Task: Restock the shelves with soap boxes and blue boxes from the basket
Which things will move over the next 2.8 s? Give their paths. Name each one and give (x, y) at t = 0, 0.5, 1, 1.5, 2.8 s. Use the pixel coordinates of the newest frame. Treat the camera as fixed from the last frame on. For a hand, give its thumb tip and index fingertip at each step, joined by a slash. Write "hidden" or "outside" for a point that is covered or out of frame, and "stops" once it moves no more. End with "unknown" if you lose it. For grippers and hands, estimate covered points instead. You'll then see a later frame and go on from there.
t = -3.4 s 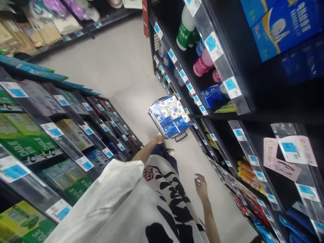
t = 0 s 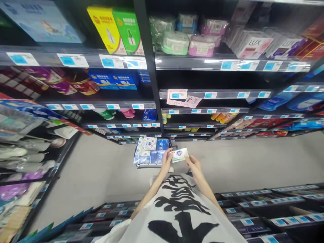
white Safeguard soap box: (180, 155) (180, 155) (173, 160) (174, 157) (177, 157)
left hand: (173, 152)/(172, 148) (173, 153)/(174, 148) (172, 159)/(167, 147) (176, 159)/(167, 145) (169, 156)/(171, 152)
right hand: (185, 155)/(185, 154) (180, 159)/(183, 154) (175, 165)/(175, 160) (178, 165)/(179, 159) (184, 161)/(177, 165)

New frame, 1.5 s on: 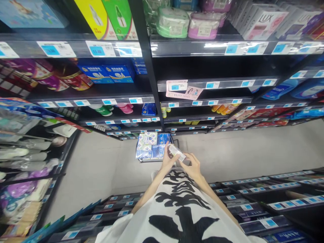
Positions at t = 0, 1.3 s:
left hand: (178, 155)/(168, 140) (172, 151)/(173, 147)
right hand: (181, 160)/(182, 154) (187, 156)/(180, 160)

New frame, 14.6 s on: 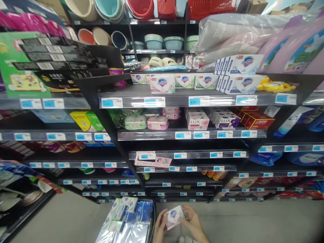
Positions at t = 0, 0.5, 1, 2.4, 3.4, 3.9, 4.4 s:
white Safeguard soap box: (175, 217) (169, 212) (147, 225) (163, 84) (167, 83) stops
left hand: (169, 213)/(170, 211) (162, 210)/(165, 208) (150, 212)/(153, 211) (149, 82)/(159, 76) (174, 83)/(163, 71) (177, 84)/(165, 62) (178, 84)/(163, 61)
right hand: (180, 219)/(182, 208) (186, 212)/(186, 207) (186, 216)/(186, 214) unknown

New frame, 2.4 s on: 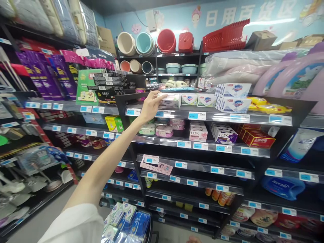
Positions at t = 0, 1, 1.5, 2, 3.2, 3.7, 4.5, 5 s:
left hand: (160, 100)/(167, 96) (178, 101)/(172, 92) (181, 101)/(174, 86) (182, 101)/(172, 86) outside outside outside outside

